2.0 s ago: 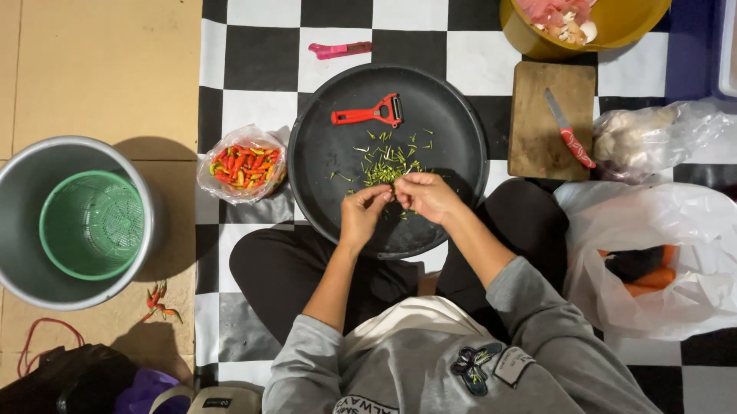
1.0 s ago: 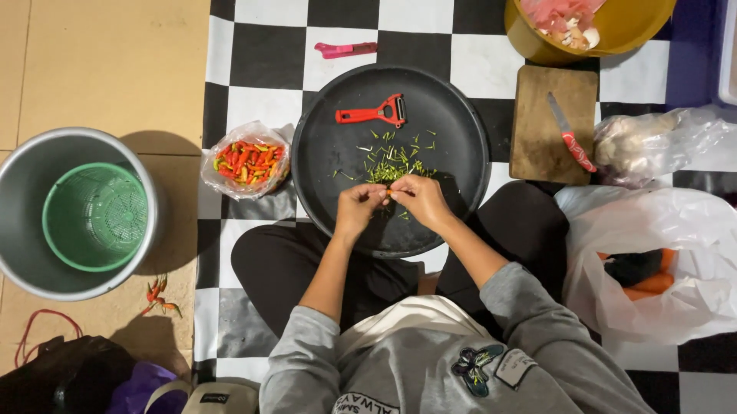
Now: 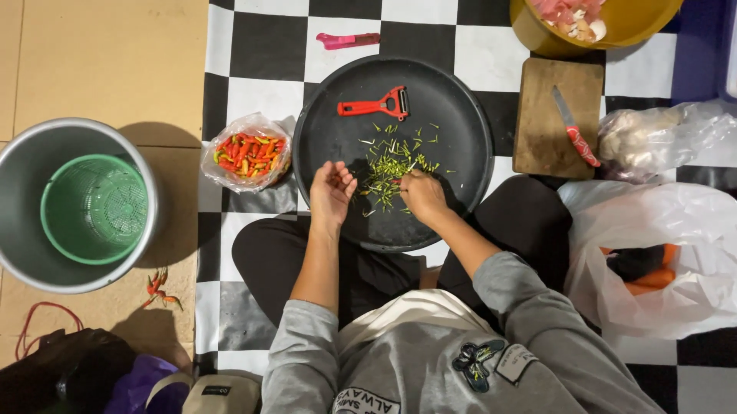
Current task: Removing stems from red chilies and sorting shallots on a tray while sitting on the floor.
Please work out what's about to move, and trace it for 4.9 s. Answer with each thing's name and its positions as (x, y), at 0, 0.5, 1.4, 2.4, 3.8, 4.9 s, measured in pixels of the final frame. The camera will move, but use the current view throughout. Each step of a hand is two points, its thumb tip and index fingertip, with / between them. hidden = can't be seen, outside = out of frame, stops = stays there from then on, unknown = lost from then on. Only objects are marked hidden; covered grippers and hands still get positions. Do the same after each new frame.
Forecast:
plastic bag of red chilies: (248, 154) (248, 154) (248, 154) (248, 154) (255, 155) (239, 127)
left hand: (328, 162)/(341, 162) (355, 173)/(358, 169) (386, 188)/(386, 183) (317, 165)/(315, 154) (267, 167)/(255, 154) (206, 125)/(203, 111)
right hand: (401, 192)/(403, 188) (412, 187)/(413, 185) (391, 187)/(391, 186) (428, 210)/(427, 193) (414, 195)/(412, 186) (400, 185)/(397, 179)

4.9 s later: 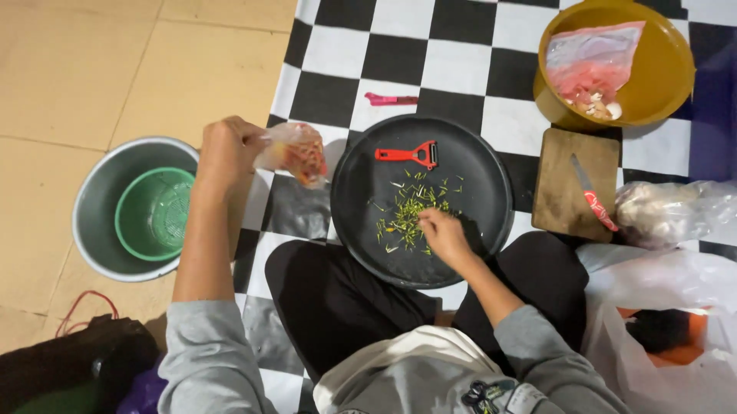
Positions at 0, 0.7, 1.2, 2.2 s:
plastic bag of red chilies: (294, 154) (526, 207) (537, 259) (14, 203)
left hand: (263, 151)/(264, 139) (506, 223)/(518, 198) (488, 297)/(501, 257) outside
right hand: (422, 223)/(419, 217) (466, 214)/(467, 208) (481, 273)/(479, 261) (439, 253)/(435, 234)

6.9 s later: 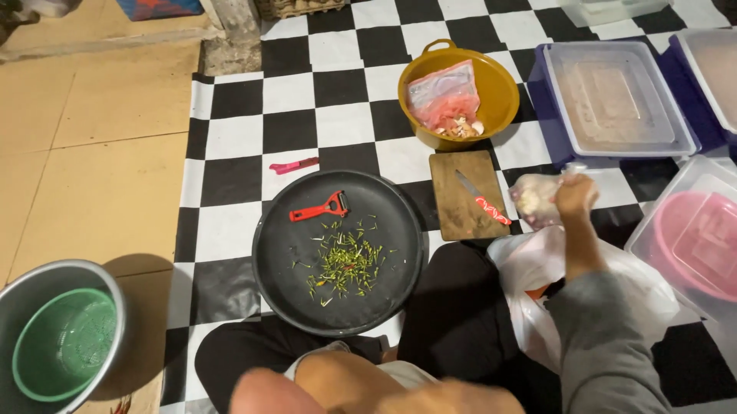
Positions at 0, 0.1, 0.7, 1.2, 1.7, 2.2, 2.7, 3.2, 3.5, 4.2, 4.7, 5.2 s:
large clear plastic bag: (541, 197) (549, 196) (329, 257) (321, 264) (322, 261) (330, 259) (315, 253) (326, 240) (320, 228) (313, 239) (308, 252) (309, 267)
bunch of shallots and garlic bulbs: (534, 201) (542, 200) (332, 260) (321, 270) (333, 271) (340, 271) (329, 259) (336, 262) (342, 260) (356, 246) stops
left hand: (118, 412)/outside (147, 372)/outside (292, 262)/(304, 265) (295, 280)/(297, 281) (294, 257)/(297, 261) (314, 242)/(311, 245) (335, 285)/(301, 248) (302, 243)/(311, 234) (288, 221)/(271, 201) (312, 259)/(295, 238) (288, 256)/(295, 261) (252, 257)/(269, 256)
right hand: (563, 179)/(564, 186) (586, 174)/(579, 180) (368, 225)/(359, 233) (343, 218)/(345, 205) (341, 222)/(340, 211) (364, 265)/(358, 253) (345, 256)/(347, 256) (360, 230)/(362, 231) (367, 222)/(367, 222) (335, 273)/(356, 221) (339, 252)/(338, 251) (360, 239)/(357, 241)

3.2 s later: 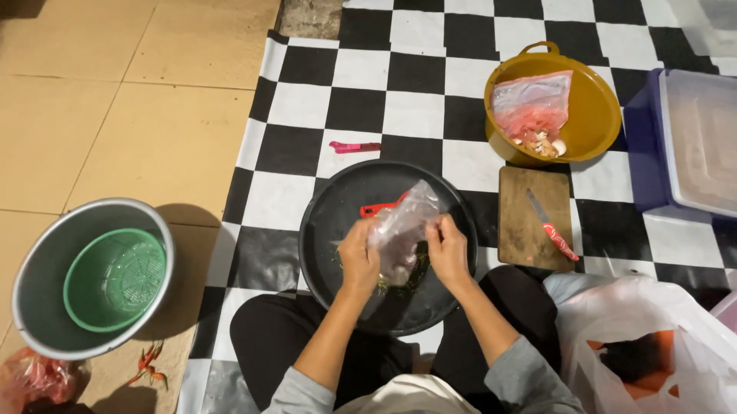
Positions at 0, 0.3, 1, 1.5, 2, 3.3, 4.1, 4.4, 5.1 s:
large clear plastic bag: (402, 232) (398, 220) (384, 228) (372, 239) (371, 254) (327, 231) (278, 203) (272, 213) (272, 213)
small clear plastic bag for shallots and garlic: hidden hidden (425, 240) (417, 234) (417, 234) (417, 234) (415, 238) (412, 246) (398, 249)
bunch of shallots and garlic bulbs: (398, 255) (405, 255) (419, 242) (415, 238) (415, 238) (415, 238) (415, 239) (414, 246) (401, 251)
left hand: (373, 230)/(384, 223) (361, 204)/(349, 181) (376, 247)/(363, 223) (348, 238)/(354, 244) (315, 232)/(332, 235) (296, 262)/(297, 212) (280, 222)/(262, 214) (380, 257)/(384, 244) (388, 246)/(387, 247)
right hand: (429, 227)/(431, 229) (439, 221)/(438, 220) (392, 264)/(423, 216) (398, 244)/(398, 243) (420, 235)/(416, 236) (335, 252)/(332, 241) (437, 234)/(450, 222) (419, 245)/(441, 229) (400, 261)/(398, 243)

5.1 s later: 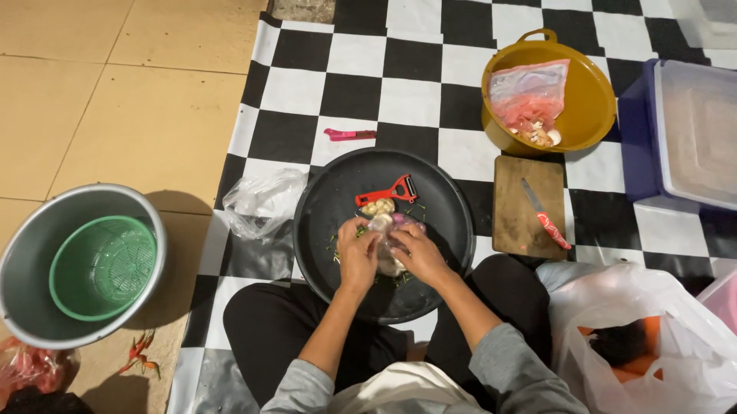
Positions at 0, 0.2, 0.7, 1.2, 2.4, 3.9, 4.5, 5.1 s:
small clear plastic bag for shallots and garlic: (391, 240) (387, 243) (382, 247) (383, 244) (393, 268) (377, 260) stops
small packet of pale nuts: (378, 207) (378, 207) (378, 207) (378, 207) (378, 207) (284, 265) outside outside
bunch of shallots and garlic bulbs: (394, 243) (388, 249) (382, 252) (385, 249) (394, 282) (384, 261) (374, 272) (382, 272)
left hand: (381, 237)/(380, 239) (382, 234)/(381, 237) (374, 227)/(378, 244) (384, 261)/(381, 255) (355, 244)/(358, 258) (309, 258)/(311, 250) outside (380, 309)/(360, 294)
right hand: (393, 253)/(391, 235) (394, 255)/(392, 241) (394, 249)/(393, 241) (390, 252)/(394, 249) (436, 230)/(447, 246) (320, 298)/(321, 292) (390, 286)/(386, 280) (403, 304)/(418, 286)

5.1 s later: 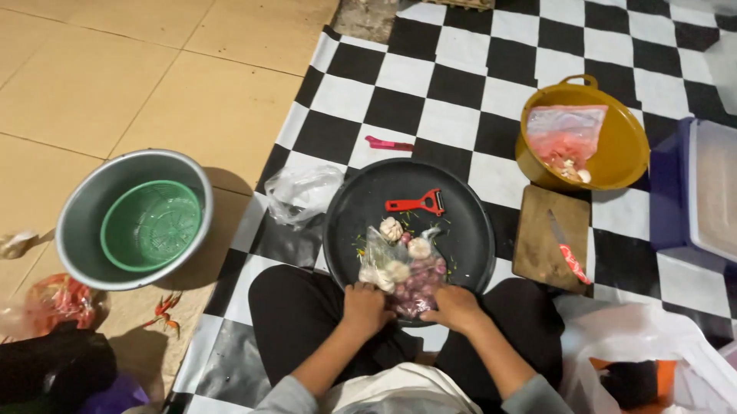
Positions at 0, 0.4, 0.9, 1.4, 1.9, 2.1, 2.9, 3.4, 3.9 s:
small clear plastic bag for shallots and garlic: (402, 274) (402, 260) (413, 235) (390, 244) (389, 260) (444, 221) (511, 187) (515, 209) (515, 209)
red vegetable peeler: (417, 204) (417, 204) (417, 204) (417, 204) (417, 204) (417, 204) (417, 204) (418, 200) (423, 183)
bunch of shallots and garlic bulbs: (407, 279) (409, 265) (423, 273) (434, 232) stops
left hand: (396, 317)/(379, 299) (378, 285)/(379, 280) (397, 207)/(389, 195) (382, 257)/(384, 239) (393, 267)/(395, 255) (409, 280)/(410, 249) (392, 270)/(396, 263) (398, 273)/(399, 268) (395, 275)/(398, 269)
right hand: (420, 316)/(436, 302) (427, 291)/(432, 295) (440, 215)/(448, 228) (395, 265)/(404, 270) (396, 250)/(385, 247) (449, 228)/(456, 204) (502, 203)/(502, 194) (424, 201)/(425, 198) (431, 186)/(430, 181)

